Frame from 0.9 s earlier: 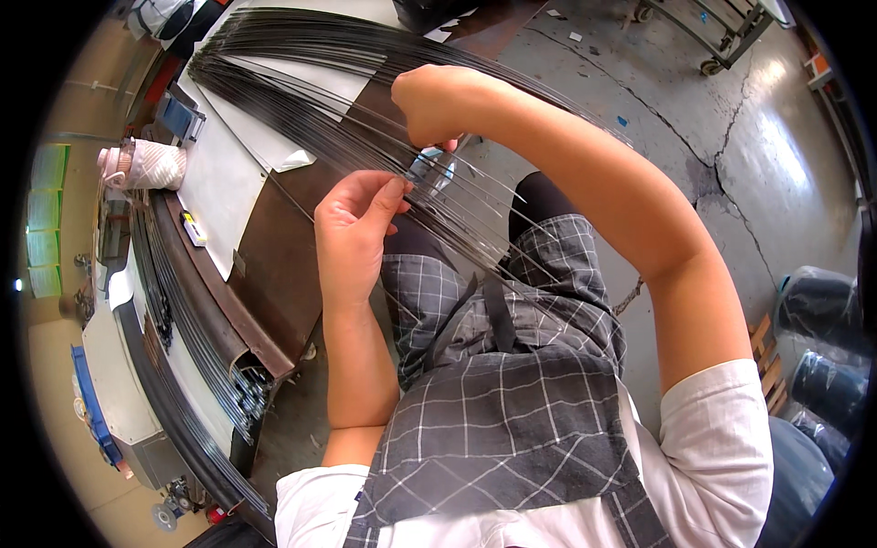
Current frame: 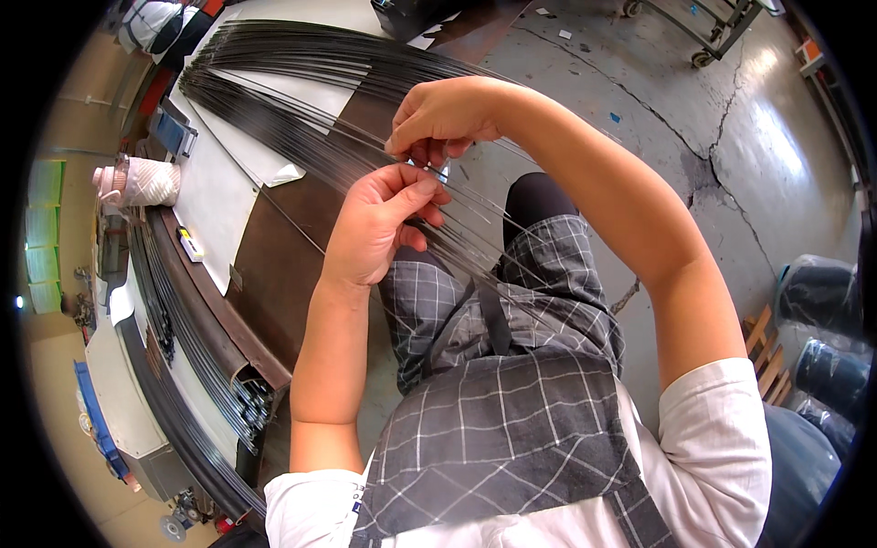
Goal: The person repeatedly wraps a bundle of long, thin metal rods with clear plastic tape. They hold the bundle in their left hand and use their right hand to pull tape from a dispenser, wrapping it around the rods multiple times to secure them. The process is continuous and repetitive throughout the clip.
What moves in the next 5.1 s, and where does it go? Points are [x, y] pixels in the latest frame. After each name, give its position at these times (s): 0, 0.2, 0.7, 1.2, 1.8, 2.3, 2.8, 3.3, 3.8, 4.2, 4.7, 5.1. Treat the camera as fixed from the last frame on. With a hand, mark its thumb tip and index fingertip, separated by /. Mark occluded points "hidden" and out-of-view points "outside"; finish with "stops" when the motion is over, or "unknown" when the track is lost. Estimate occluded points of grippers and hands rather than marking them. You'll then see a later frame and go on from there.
thin dark metal rod: [364, 137] [365, 132] [369, 133] [369, 133] [365, 133] [362, 134] [349, 132] [346, 123] [404, 68] hidden hidden hidden
small piece of clear tape: hidden hidden hidden hidden hidden hidden hidden hidden hidden hidden [385, 0] [379, 21]
left hand: [428, 176]/[434, 185] [425, 172]/[432, 181] [430, 174]/[434, 180] [432, 172]/[434, 178] [409, 174]/[428, 189] [415, 183]/[423, 190] [422, 178]/[440, 179] [448, 137]/[459, 142] [439, 58]/[447, 75] [387, 1]/[391, 1] outside [377, 16]/[374, 21]
right hand: [392, 153]/[409, 160] [388, 150]/[401, 157] [386, 153]/[400, 155] [387, 152]/[398, 154] [383, 156]/[398, 155] [380, 150]/[386, 159] [375, 151]/[382, 157] [385, 118]/[383, 130] [517, 90]/[527, 88] outside outside outside

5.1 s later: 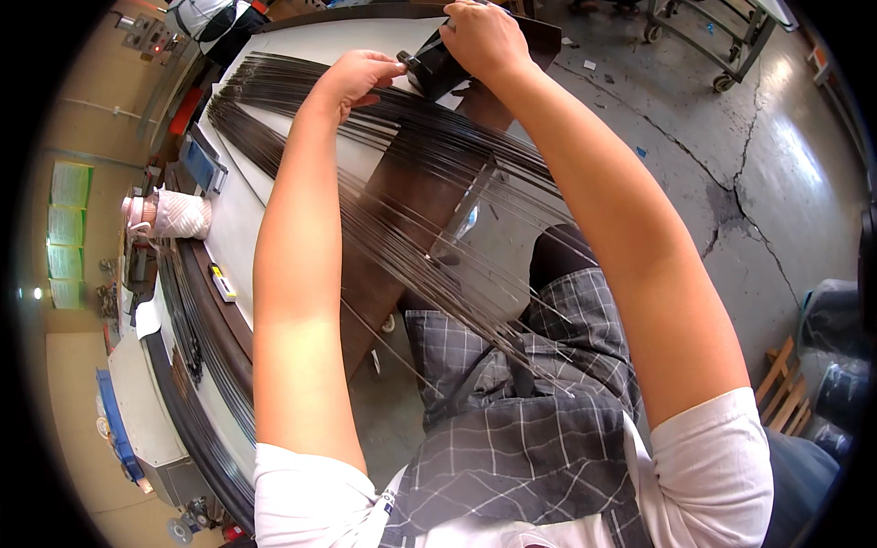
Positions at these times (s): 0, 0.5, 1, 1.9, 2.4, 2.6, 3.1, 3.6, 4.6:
thin dark metal rod: hidden hidden [424, 215] [421, 223] [419, 224] [416, 223] [417, 225] [417, 225] [398, 195]
small piece of clear tape: [406, 71] [400, 169] [482, 271] [494, 272] [495, 270] [490, 272] [490, 271] [489, 280] [523, 242]
left hand: [404, 67]/[400, 70] [393, 158]/[397, 157] [477, 272]/[477, 274] [489, 274]/[489, 278] [493, 274]/[489, 265] [488, 271]/[487, 255] [464, 274]/[489, 274] [484, 282]/[487, 289] [516, 247]/[523, 249]
right hand: [448, 24]/[454, 24] [424, 150]/[433, 138] [457, 232]/[467, 232] [442, 238]/[455, 242] [443, 237]/[452, 240] [443, 239]/[453, 240] [442, 242]/[455, 241] [435, 238]/[444, 246] [448, 225]/[444, 230]

